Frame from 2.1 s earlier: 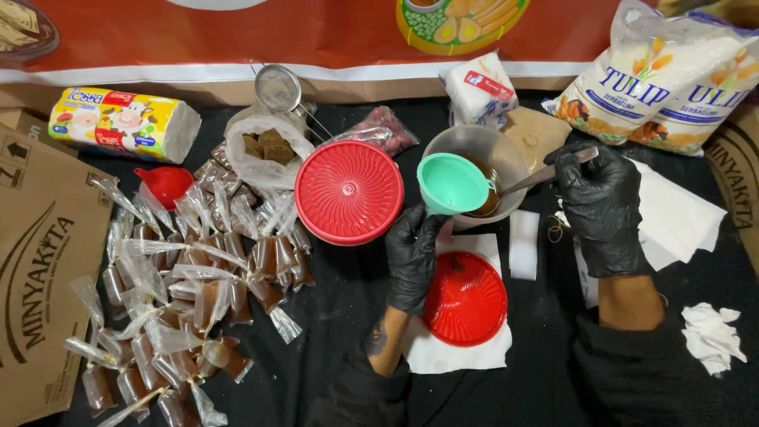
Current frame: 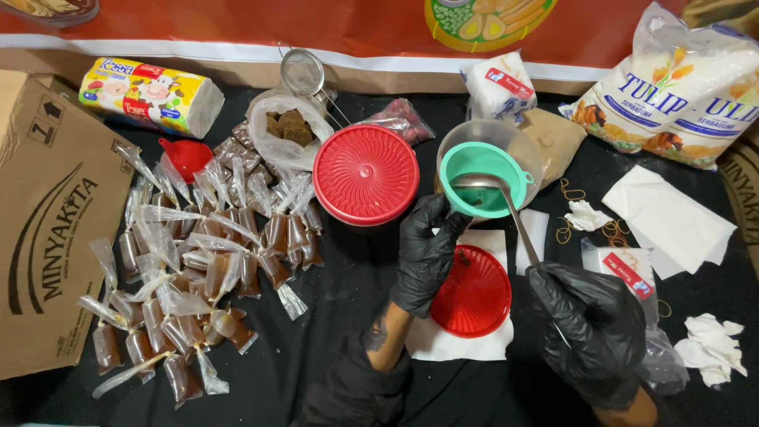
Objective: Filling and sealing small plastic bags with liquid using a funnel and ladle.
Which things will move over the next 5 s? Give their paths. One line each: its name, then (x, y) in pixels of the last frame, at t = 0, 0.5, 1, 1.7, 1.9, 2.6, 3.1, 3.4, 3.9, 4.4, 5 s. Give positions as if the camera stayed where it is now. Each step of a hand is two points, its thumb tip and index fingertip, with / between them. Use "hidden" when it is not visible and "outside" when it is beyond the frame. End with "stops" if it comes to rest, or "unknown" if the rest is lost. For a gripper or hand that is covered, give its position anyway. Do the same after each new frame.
green plastic funnel: (482, 180) (482, 175) (482, 175) (466, 183) (483, 193) (477, 183) (551, 193) (469, 284) stops
metal ladle: hidden hidden (564, 215) (492, 297) stops
small clear plastic bag: hidden hidden hidden hidden hidden hidden (458, 203) (452, 200) (468, 207) (499, 217) (505, 225)
left hand: (467, 212)/(459, 200) (468, 207)/(460, 195) (469, 211)/(459, 199) (455, 213)/(447, 181) (463, 215)/(461, 217) (459, 211)/(457, 207) (456, 208)/(459, 191) (451, 205)/(455, 188) (464, 214)/(466, 196) (489, 219)/(487, 219) (501, 230)/(506, 233)

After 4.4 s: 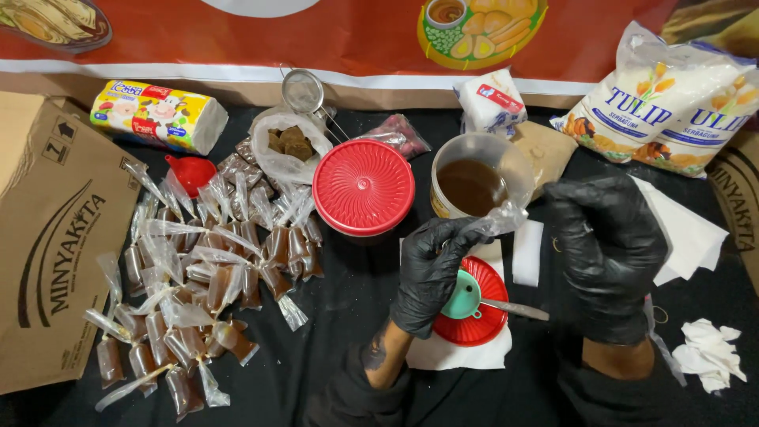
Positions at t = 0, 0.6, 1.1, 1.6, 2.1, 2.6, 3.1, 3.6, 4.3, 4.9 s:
small clear plastic bag: (492, 224) (498, 232) (491, 228) (486, 226) (481, 220) (473, 223) (470, 223) (472, 221) (478, 220) (482, 225)
left hand: (483, 227)/(481, 226) (494, 237)/(499, 239) (478, 239)/(489, 233) (472, 235)/(476, 236) (475, 227)/(480, 232) (469, 228)/(476, 227) (483, 237)/(483, 227) (480, 238)/(484, 238) (474, 234)/(487, 243) (486, 250)/(491, 247)
right hand: (557, 194)/(569, 186) (485, 210)/(504, 191) (502, 200)/(504, 189) (527, 193)/(530, 183) (485, 204)/(495, 197) (466, 209)/(472, 206) (467, 201)/(473, 202) (472, 209)/(474, 212) (471, 213)/(480, 210) (475, 218)/(485, 217)

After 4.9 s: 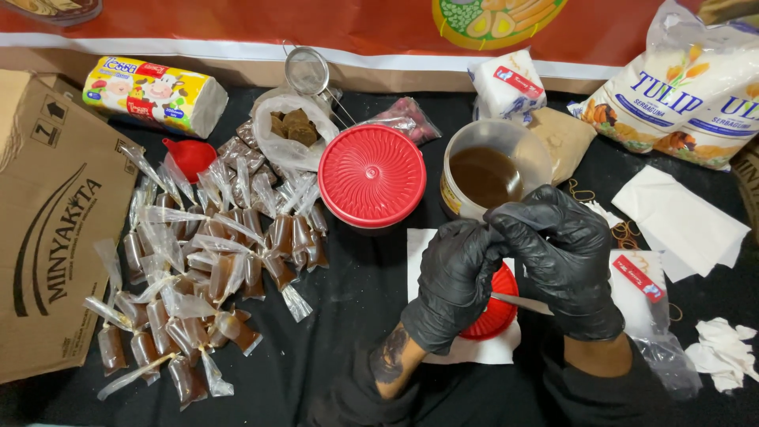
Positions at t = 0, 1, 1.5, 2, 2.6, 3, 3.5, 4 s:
small clear plastic bag: (498, 221) (455, 228) (429, 231) (419, 232) (418, 233) (425, 238) (430, 237) (436, 239)
left hand: (501, 247)/(506, 243) (464, 220)/(484, 234) (450, 198)/(467, 205) (429, 199)/(446, 199) (417, 202)/(433, 204) (424, 207)/(439, 212) (431, 197)/(447, 202) (437, 209)/(468, 220)
right hand: (492, 214)/(503, 213) (542, 237)/(536, 172) (443, 259)/(453, 238) (421, 310)/(456, 229) (441, 271)/(458, 223) (467, 258)/(460, 236) (453, 260)/(457, 248) (463, 259)/(453, 231)

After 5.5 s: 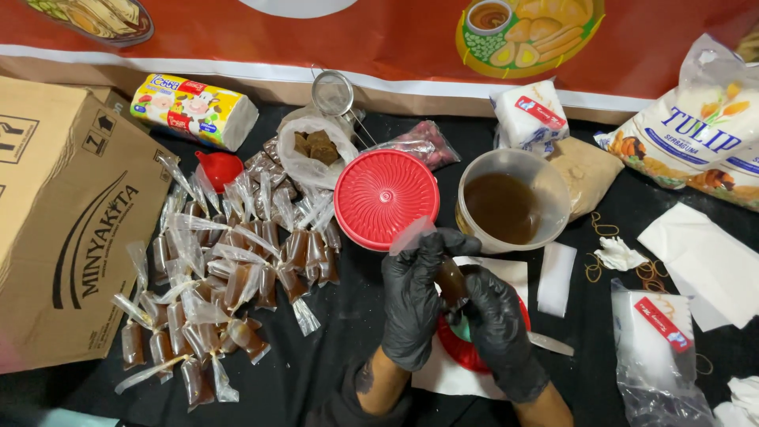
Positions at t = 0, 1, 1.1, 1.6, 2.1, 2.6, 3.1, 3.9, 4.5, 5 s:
small clear plastic bag: (441, 267) (494, 277) (500, 276) (497, 268) (502, 274) (504, 275) (497, 276) (516, 268) (505, 267) (498, 256)
left hand: (432, 231)/(469, 244) (462, 275)/(486, 272) (467, 275)/(488, 268) (472, 289)/(487, 274) (486, 287)/(484, 282) (480, 282)/(488, 268) (484, 281)/(483, 272) (485, 280)/(506, 264) (454, 256)/(484, 244) (471, 259)/(475, 247)
right hand: (470, 298)/(467, 279) (522, 281)/(514, 304) (535, 288)/(517, 307) (494, 298)/(490, 263) (508, 284)/(500, 266) (534, 289)/(532, 271) (512, 290)/(506, 277) (542, 278)/(512, 277) (535, 282)/(526, 274) (472, 313)/(462, 320)

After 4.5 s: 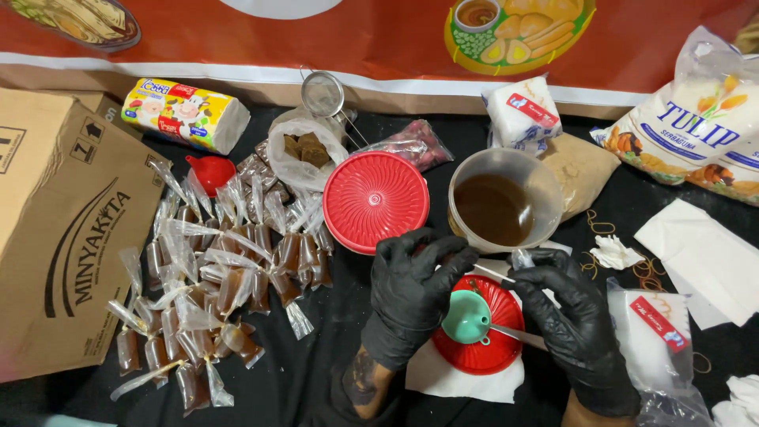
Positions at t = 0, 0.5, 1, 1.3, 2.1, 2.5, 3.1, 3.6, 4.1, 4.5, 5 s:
small clear plastic bag: (495, 272) (488, 260) (506, 319) (501, 282) (495, 291) (496, 276) (491, 264) (509, 276) (510, 266) (497, 254) (500, 257)
left hand: (444, 260)/(473, 249) (459, 265)/(462, 252) (494, 311)/(502, 299) (487, 285)/(490, 277) (480, 289)/(491, 281) (479, 277)/(478, 270) (485, 277)/(482, 269) (504, 285)/(500, 272) (501, 283)/(497, 270) (495, 279)/(491, 269) (494, 283)/(502, 272)
right hand: (525, 286)/(516, 278) (462, 317)/(453, 324) (496, 293)/(491, 292) (515, 285)/(506, 279) (518, 296)/(504, 286) (530, 293)/(563, 276) (494, 298)/(511, 274) (507, 291)/(522, 283) (525, 289)/(519, 281) (520, 280)/(519, 273) (520, 287)/(520, 277)

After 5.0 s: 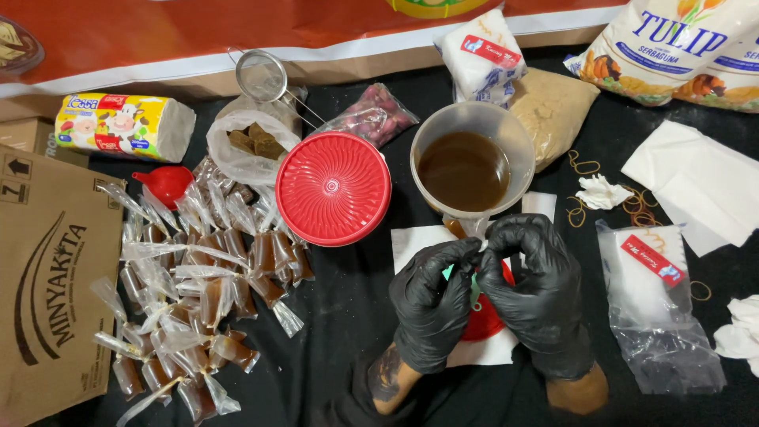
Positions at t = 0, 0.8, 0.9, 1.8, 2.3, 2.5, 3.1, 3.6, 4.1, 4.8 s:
small clear plastic bag: (466, 228) (470, 231) (464, 233) (473, 245) (445, 223) (437, 215) (430, 212) (434, 212) (444, 211) (453, 254)
left hand: (461, 258)/(468, 245) (462, 249)/(451, 237) (455, 247)/(442, 232) (462, 256)/(456, 242) (441, 237)/(430, 228) (441, 240)/(432, 231) (438, 243)/(435, 235) (444, 237)/(435, 228) (447, 234)/(446, 228) (472, 246)/(468, 241)
right hand: (493, 255)/(490, 245) (482, 257)/(483, 249) (481, 253)/(476, 249) (482, 261)/(482, 255) (470, 246)/(470, 238) (470, 246)/(470, 236) (478, 250)/(478, 245) (480, 232)/(488, 233) (507, 235)/(517, 239) (508, 241)/(521, 241)

